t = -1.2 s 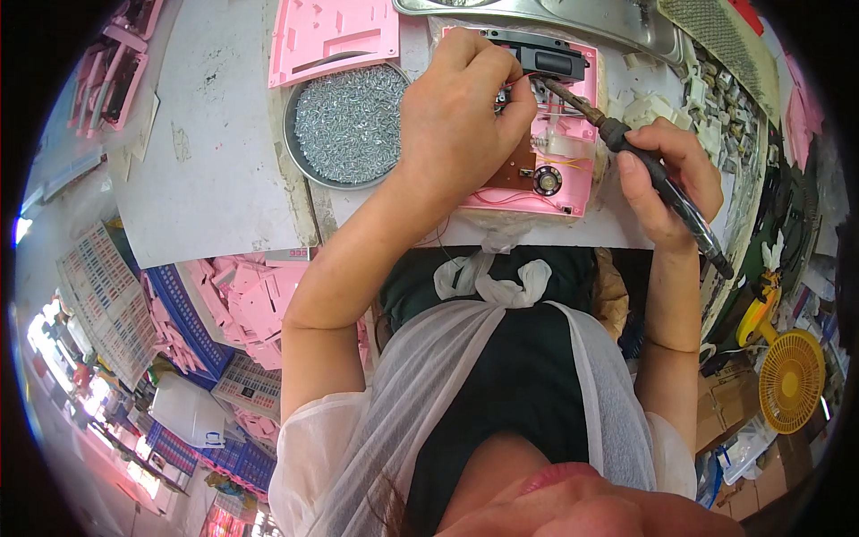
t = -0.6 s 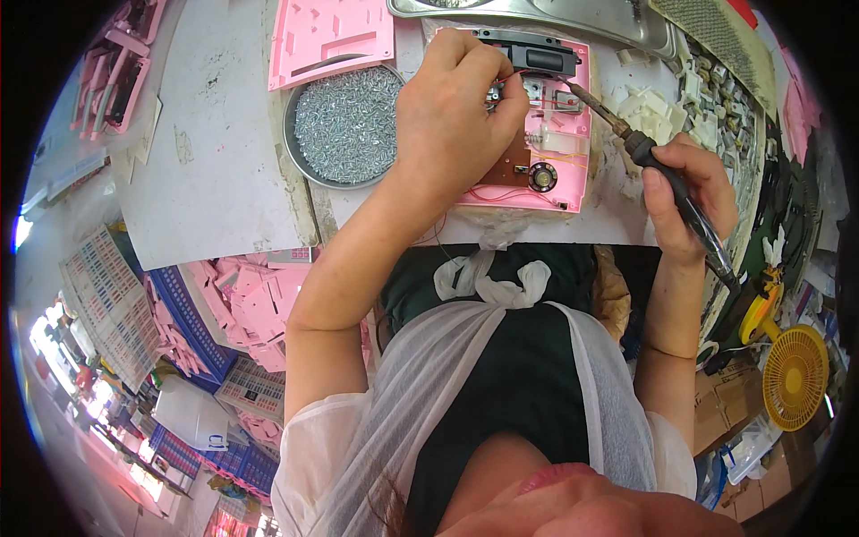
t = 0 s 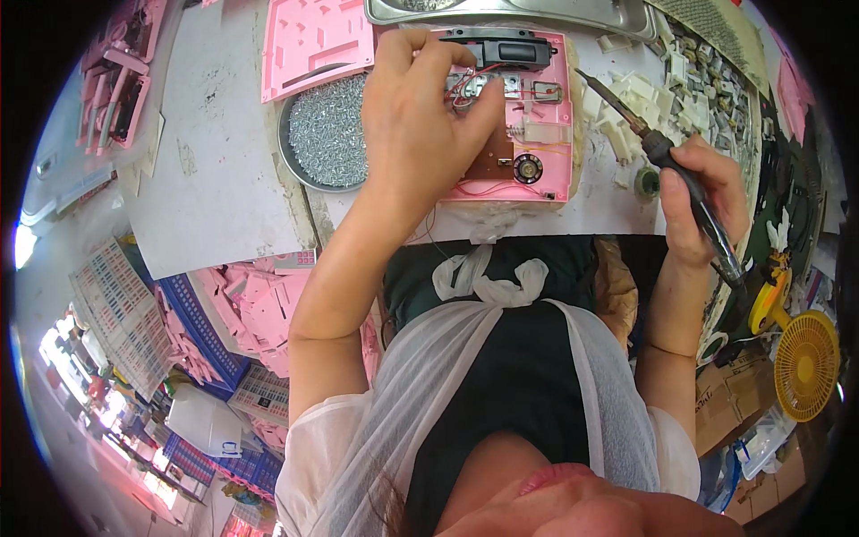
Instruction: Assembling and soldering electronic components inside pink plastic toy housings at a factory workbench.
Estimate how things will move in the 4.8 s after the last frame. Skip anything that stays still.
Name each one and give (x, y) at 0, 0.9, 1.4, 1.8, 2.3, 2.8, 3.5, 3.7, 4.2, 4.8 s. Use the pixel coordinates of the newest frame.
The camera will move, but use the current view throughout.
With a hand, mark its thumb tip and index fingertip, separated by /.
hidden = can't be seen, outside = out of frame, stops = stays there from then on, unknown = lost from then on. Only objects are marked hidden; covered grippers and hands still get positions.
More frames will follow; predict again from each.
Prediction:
black soldering iron: (674, 168) (687, 181) (677, 199) (644, 222) (635, 218) (651, 224) (638, 222) (742, 242) (820, 277) hidden
left hand: (488, 87)/(469, 62) (543, 151)/(550, 135) (528, 151)/(530, 143) (526, 154)/(529, 145) (525, 155)/(529, 146) (521, 160)/(532, 146) (511, 174)/(533, 156) (509, 171)/(532, 154) (514, 156)/(523, 147) (499, 176)/(518, 150)
right hand: (659, 172)/(680, 146) (680, 195)/(697, 169) (664, 206)/(677, 186) (627, 221)/(636, 203) (618, 217)/(627, 200) (638, 225)/(648, 205) (623, 224)/(633, 204) (741, 242)/(747, 224) (827, 264)/(824, 267) (563, 181)/(566, 155)

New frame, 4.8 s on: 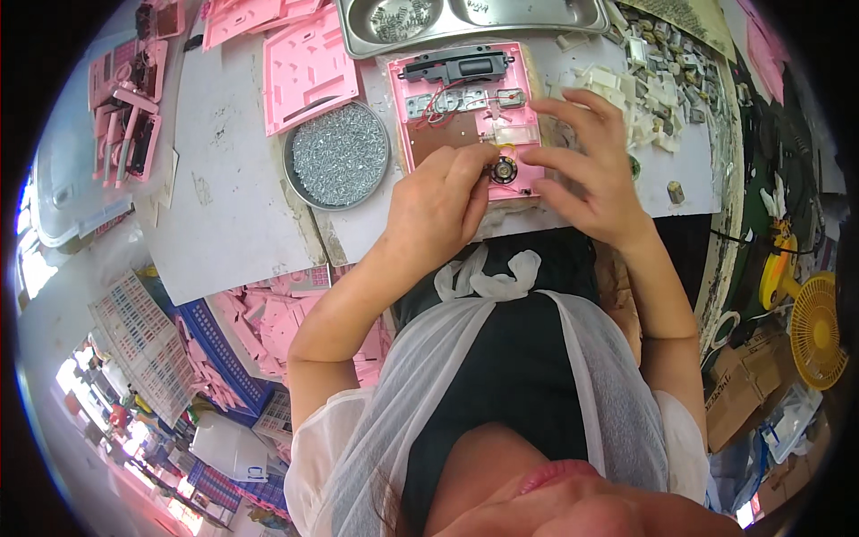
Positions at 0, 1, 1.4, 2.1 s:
left hand: (480, 181)/(493, 154) (484, 121)/(498, 97) (482, 120)/(504, 92) (475, 132)/(490, 105)
right hand: (538, 177)/(537, 152) (535, 97)/(545, 101) (532, 91)/(544, 83) (531, 98)/(540, 100)

